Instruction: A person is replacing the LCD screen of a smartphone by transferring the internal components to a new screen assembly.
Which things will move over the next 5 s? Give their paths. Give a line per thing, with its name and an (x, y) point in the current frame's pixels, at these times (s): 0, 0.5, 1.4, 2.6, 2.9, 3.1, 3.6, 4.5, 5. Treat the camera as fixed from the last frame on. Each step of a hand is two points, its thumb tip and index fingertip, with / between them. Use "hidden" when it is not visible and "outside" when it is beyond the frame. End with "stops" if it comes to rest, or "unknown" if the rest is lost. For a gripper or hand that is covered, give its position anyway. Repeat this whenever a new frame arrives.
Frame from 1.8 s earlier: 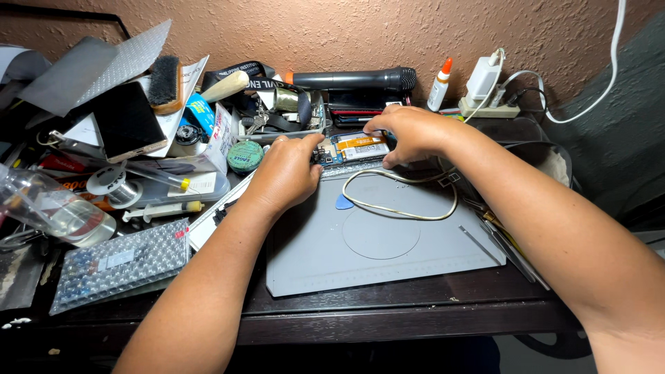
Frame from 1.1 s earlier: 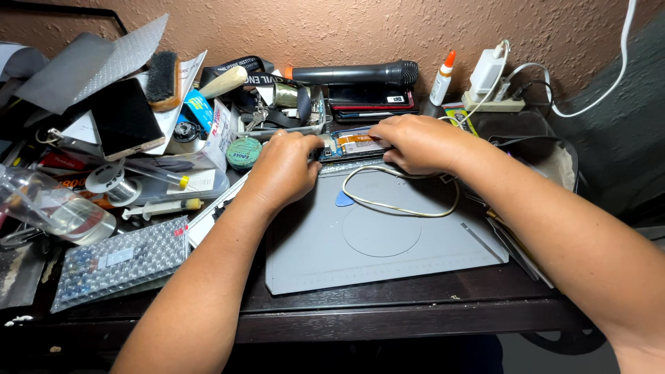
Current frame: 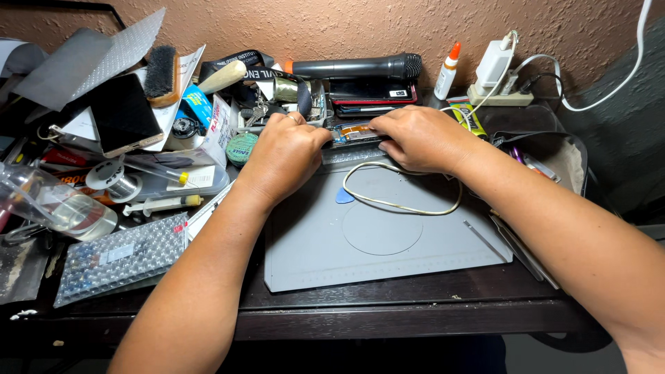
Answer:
opened smartphone with black screen: (353, 134) (347, 124) (368, 118) (379, 126) (379, 125) (378, 124) (366, 118) (361, 128) (360, 127)
left hand: (314, 150)/(321, 146) (311, 137)/(322, 121) (316, 129)/(323, 122) (331, 138)/(326, 136) (330, 135)/(325, 134) (328, 134)/(325, 132) (318, 128)/(317, 120) (319, 147)/(312, 145) (317, 146)/(309, 146)
right hand: (383, 146)/(372, 130) (384, 115)/(373, 111) (398, 106)/(386, 91) (424, 145)/(405, 75) (447, 109)/(418, 76) (448, 112)/(417, 82) (427, 118)/(404, 96) (423, 116)/(405, 103) (417, 117)/(413, 119)

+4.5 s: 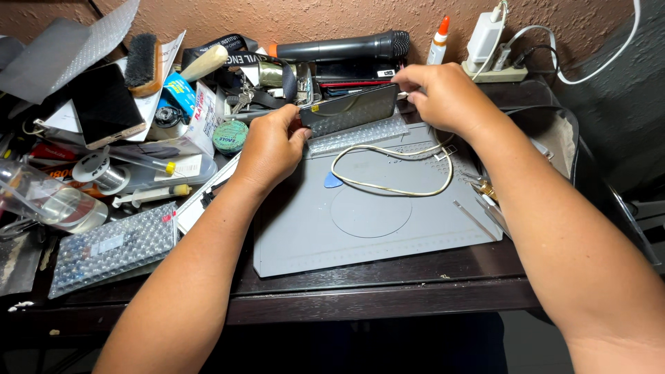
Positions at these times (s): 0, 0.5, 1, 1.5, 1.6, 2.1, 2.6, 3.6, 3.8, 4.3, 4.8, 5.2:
opened smartphone with black screen: (349, 110) (348, 110) (347, 110) (347, 109) (348, 109) (348, 109) (345, 102) (350, 109) (355, 107) (366, 95) (373, 95) (374, 98)
left hand: (306, 132)/(300, 130) (304, 130)/(297, 131) (304, 131)/(298, 129) (306, 130)/(298, 130) (306, 130)/(298, 131) (306, 130)/(301, 128) (301, 121)/(300, 120) (306, 126)/(307, 116) (307, 124)/(309, 113) (308, 119)/(310, 106) (317, 119)/(316, 105) (315, 121)/(315, 108)
right hand: (412, 95)/(394, 83) (406, 97)/(403, 99) (405, 98)/(402, 101) (399, 94)/(384, 76) (398, 87)/(383, 78) (399, 85)/(385, 79) (398, 82)/(383, 77) (401, 80)/(386, 72) (410, 80)/(394, 71) (435, 60)/(411, 46) (438, 58)/(417, 44) (439, 61)/(418, 48)

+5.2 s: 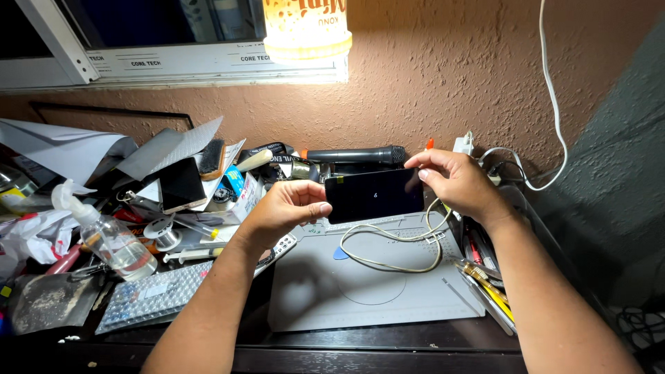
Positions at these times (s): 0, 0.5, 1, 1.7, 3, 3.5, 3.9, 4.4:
opened smartphone with black screen: (374, 195) (380, 200) (382, 199) (382, 201) (373, 211) (371, 212) (366, 224) (364, 237)
left hand: (331, 208)/(331, 199) (342, 215)/(342, 204) (343, 214)/(342, 204) (342, 214)/(341, 206) (333, 227)/(330, 217) (330, 227)/(329, 217) (324, 239)/(323, 229) (320, 248)/(318, 242)
right hand: (420, 174)/(406, 165) (425, 175)/(409, 166) (423, 175)/(406, 169) (425, 173)/(410, 168) (417, 188)/(401, 185) (415, 192)/(400, 189) (411, 201)/(395, 200) (406, 217)/(396, 218)

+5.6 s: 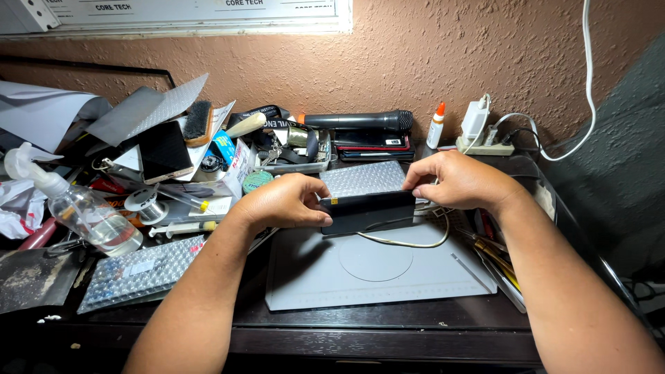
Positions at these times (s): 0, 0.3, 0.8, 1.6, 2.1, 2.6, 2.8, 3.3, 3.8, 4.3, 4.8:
opened smartphone with black screen: (368, 213) (371, 217) (371, 224) (373, 227) (368, 213) (366, 211) (367, 213) (368, 212) (371, 211) (378, 209) (380, 208)
black and copper motherboard cover: hidden hidden hidden hidden hidden hidden hidden (249, 229) (249, 229) (249, 222) (235, 193)
left hand: (326, 220)/(326, 207) (324, 229)/(325, 217) (326, 242)/(324, 226) (328, 248)/(322, 230) (325, 220)/(321, 212) (319, 214)/(317, 209) (319, 214)/(319, 210) (298, 185)/(297, 180) (255, 231)/(251, 206) (255, 226)/(250, 215) (232, 208)/(235, 187)
right hand: (416, 193)/(403, 193) (422, 202)/(407, 201) (425, 215)/(410, 214) (424, 220)/(408, 220) (415, 192)/(401, 192) (411, 191)/(399, 189) (412, 192)/(400, 191) (410, 197)/(401, 192) (410, 197)/(402, 191) (414, 195)/(406, 189) (417, 194)/(407, 187)

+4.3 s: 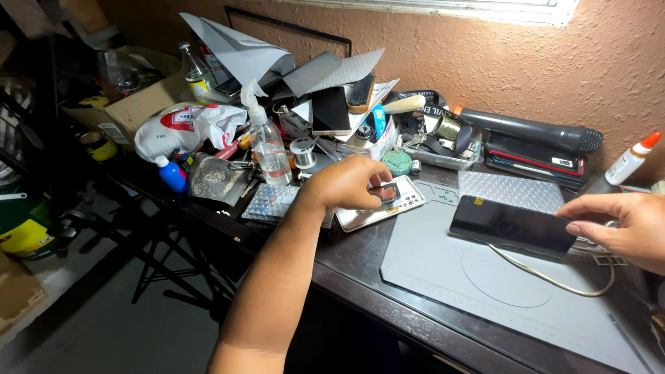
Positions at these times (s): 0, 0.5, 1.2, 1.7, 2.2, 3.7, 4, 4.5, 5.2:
black and copper motherboard cover: (384, 193) (385, 163) (380, 200) (380, 196) (384, 191) (497, 181) (505, 185) (496, 184) (496, 184)
left hand: (390, 199)/(386, 188) (378, 176)/(385, 158) (368, 208)/(384, 191) (366, 201)/(388, 185) (369, 194)/(379, 192) (487, 182)/(504, 167) (492, 186)/(513, 176) (502, 200)/(501, 192) (470, 203)/(477, 194)
right hand: (570, 227)/(560, 217) (572, 228)/(562, 216) (568, 228)/(557, 219) (568, 232)/(557, 222) (571, 238)/(560, 229) (577, 257)/(565, 248) (575, 255)/(560, 245) (579, 248)/(561, 238) (557, 214)/(540, 211)

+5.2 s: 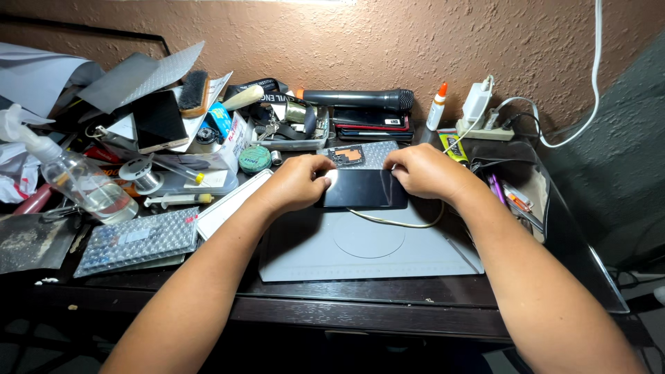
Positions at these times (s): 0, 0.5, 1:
left hand: (328, 180)/(333, 170) (329, 183)/(331, 175) (317, 164)/(324, 155)
right hand: (395, 169)/(384, 170) (391, 174)/(384, 171) (379, 181)/(371, 170)

